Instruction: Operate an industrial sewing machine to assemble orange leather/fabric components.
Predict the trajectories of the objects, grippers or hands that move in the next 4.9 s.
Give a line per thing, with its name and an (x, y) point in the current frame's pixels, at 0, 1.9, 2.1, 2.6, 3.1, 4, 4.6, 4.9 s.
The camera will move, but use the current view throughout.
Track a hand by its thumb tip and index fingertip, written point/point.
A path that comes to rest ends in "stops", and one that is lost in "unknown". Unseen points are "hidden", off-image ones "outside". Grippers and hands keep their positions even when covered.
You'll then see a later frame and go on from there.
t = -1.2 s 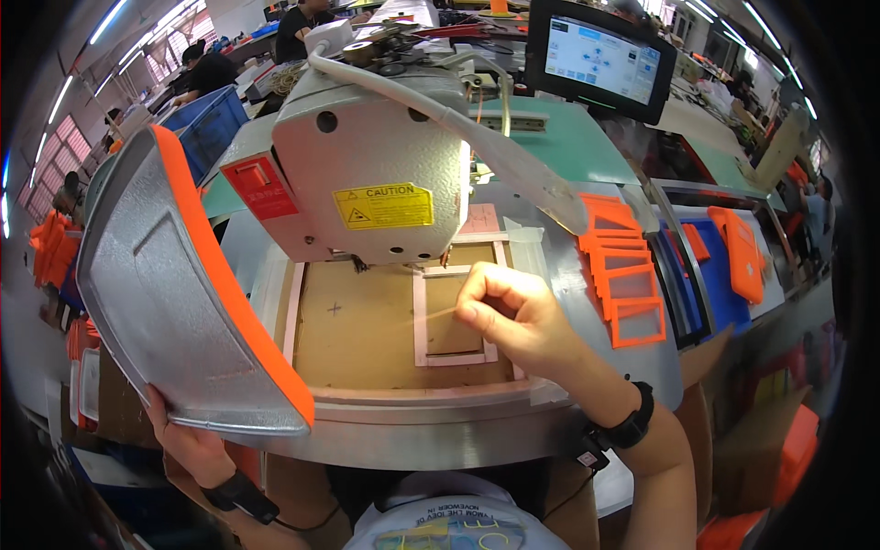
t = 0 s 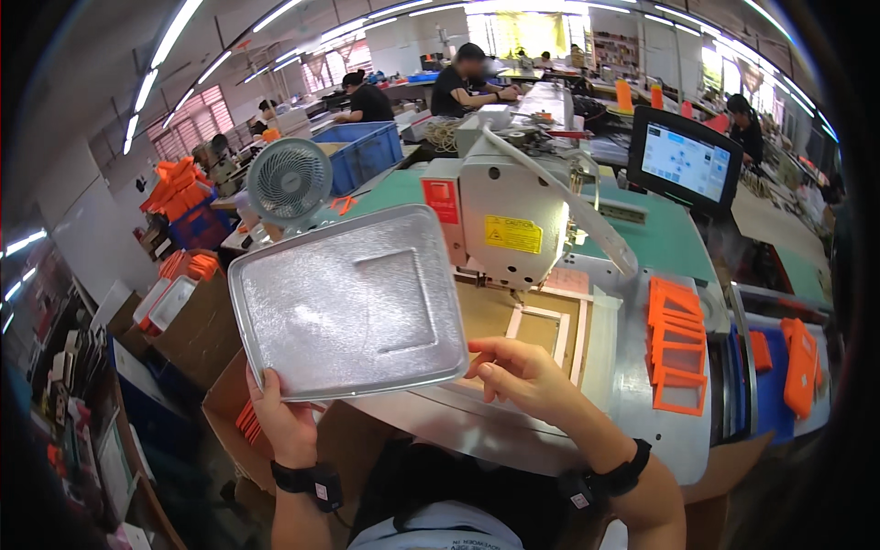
orange first-aid case shell with silver lining: (349, 305) (354, 315) (358, 314) (352, 323) (352, 323) (371, 312) stops
red-handled thread snips: hidden (629, 101) (639, 265) (458, 361) (460, 362) (453, 363) (449, 354) (445, 356)
left hand: (267, 368)/(257, 348) (391, 360)/(390, 339) (396, 360)/(397, 338) (396, 372)/(401, 356) (396, 374)/(404, 379) (390, 369)/(407, 362) (394, 364)/(410, 358) (390, 360)/(406, 354)
right hand: (478, 368)/(465, 349) (625, 141)/(616, 128) (633, 247)/(619, 255) (463, 378)/(474, 366) (466, 382)/(479, 375) (457, 378)/(468, 379) (452, 365)/(463, 379) (459, 360)/(459, 383)

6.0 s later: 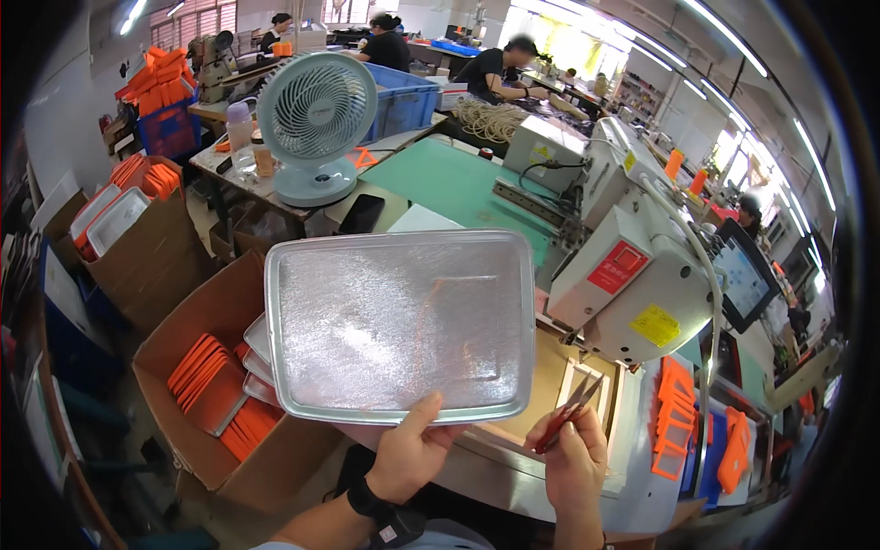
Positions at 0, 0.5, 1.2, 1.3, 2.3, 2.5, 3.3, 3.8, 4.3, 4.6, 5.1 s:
orange first-aid case shell with silver lining: (399, 327) (385, 358) (425, 423) (427, 424) (462, 470) (463, 470) (469, 479) (482, 478) (492, 488) (518, 497) (543, 515)
red-handled thread snips: (568, 414) (535, 439) (551, 416) (553, 415) (513, 419) (514, 419) (527, 421) (534, 428) (534, 439) (623, 434) (598, 461)
left hand: (428, 393)/(450, 385) (438, 414)/(442, 401) (378, 405)/(389, 387) (379, 408)/(393, 393) (421, 453)/(445, 443) (423, 455)/(448, 445) (431, 462)/(456, 454) (442, 460)/(467, 451) (451, 472)/(479, 462) (473, 475)/(510, 466) (505, 478)/(535, 458)
right hand: (566, 420)/(555, 416) (497, 428)/(508, 420) (541, 434)/(552, 418) (551, 432)/(563, 415) (515, 434)/(529, 414) (517, 433)/(531, 413) (539, 440)/(526, 428) (541, 439)/(550, 423) (534, 452)/(543, 434) (620, 449)/(620, 425) (591, 470)/(603, 455)

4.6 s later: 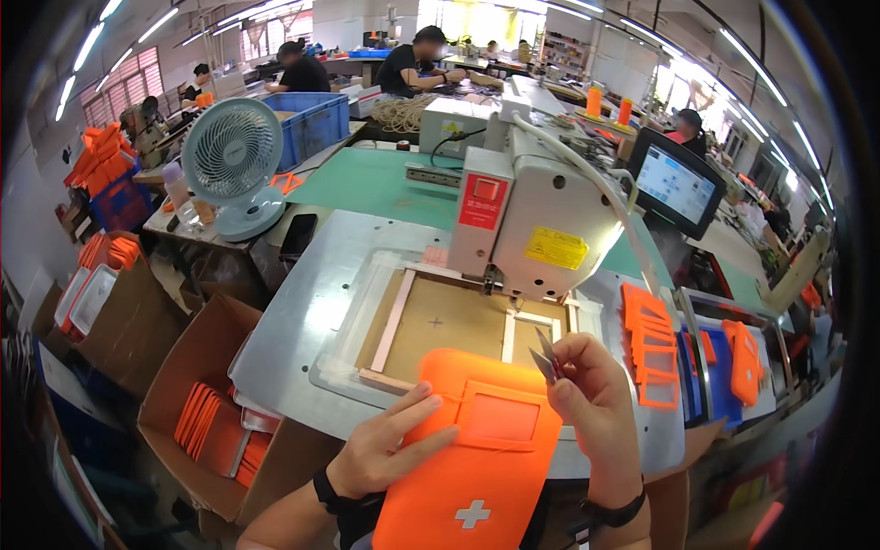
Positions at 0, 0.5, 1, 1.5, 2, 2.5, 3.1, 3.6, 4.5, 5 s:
orange first-aid case shell with silver lining: (474, 456) (520, 472) (523, 472) stops
red-handled thread snips: (553, 367) (563, 405) (553, 407) (541, 410) (542, 407) (544, 400) (543, 405) (537, 405) (542, 420) (543, 419)
left hand: (424, 441)/(452, 425) (457, 439)/(482, 414) (499, 405)/(492, 393) (494, 406)/(484, 400) (494, 407)/(484, 402) (493, 411)/(485, 403) (502, 411)/(492, 400) (495, 413)/(485, 405) (494, 409)/(487, 409) (458, 378)/(455, 362)
right hand: (550, 383)/(550, 359) (558, 416)/(568, 398) (551, 420)/(562, 401) (544, 422)/(555, 404) (543, 421)/(555, 402) (543, 417)/(554, 397) (547, 419)/(554, 401) (541, 416)/(552, 402) (544, 432)/(556, 418) (546, 431)/(558, 417)

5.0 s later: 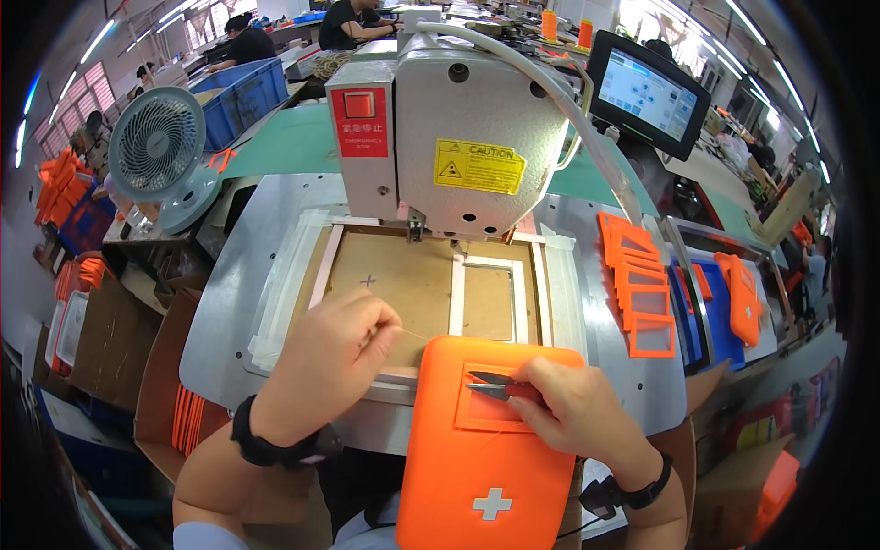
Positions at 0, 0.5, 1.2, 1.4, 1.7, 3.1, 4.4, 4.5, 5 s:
orange first-aid case shell with silver lining: (492, 447) (491, 447) (491, 446) (491, 446) (493, 446) (754, 328) (756, 300) stops
red-handled thread snips: (509, 389) (507, 391) (499, 395) (509, 385) (581, 358) hidden (630, 393) (629, 388) (558, 276)
left hand: (394, 349)/(389, 331) (443, 397)/(440, 385) (454, 392)/(444, 387) (411, 337)/(407, 329) (445, 380)/(451, 368) (414, 509)/(425, 499) (429, 457)/(433, 442) (423, 456)/(428, 441) (419, 454)/(422, 439)
right hand: (515, 403)/(527, 386) (513, 406)/(526, 388) (501, 406)/(524, 399) (509, 397)/(521, 384) (588, 335)/(570, 330) (758, 346)/(757, 351) (615, 385)/(606, 379) (616, 382)/(606, 377) (553, 219)/(546, 219)

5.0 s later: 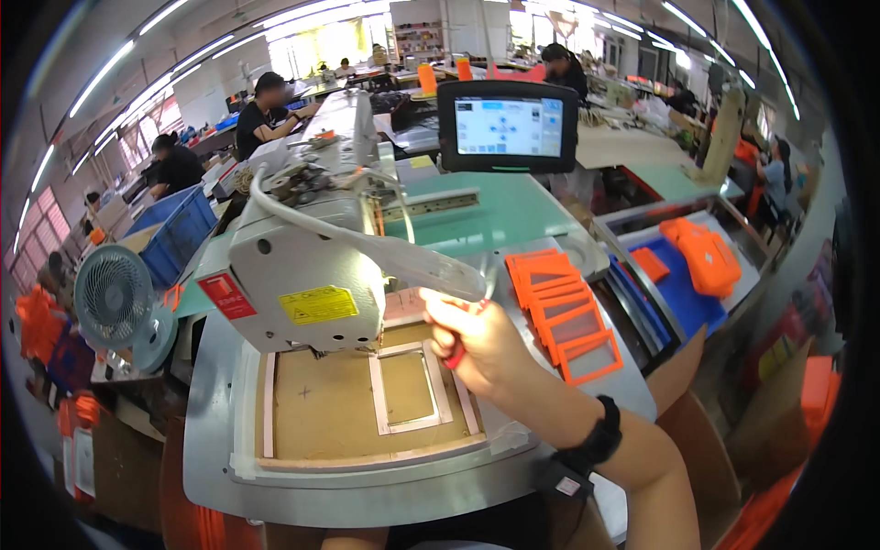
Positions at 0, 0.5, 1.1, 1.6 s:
red-handled thread snips: (452, 349) (403, 310) (414, 304) (430, 311)
left hand: (406, 521)/(408, 507) (397, 545)/(399, 532) outside/(449, 541) (376, 429)/(384, 398)
right hand: (431, 300)/(426, 301) (375, 298)/(372, 308) (383, 288)/(381, 278) (396, 320)/(405, 334)

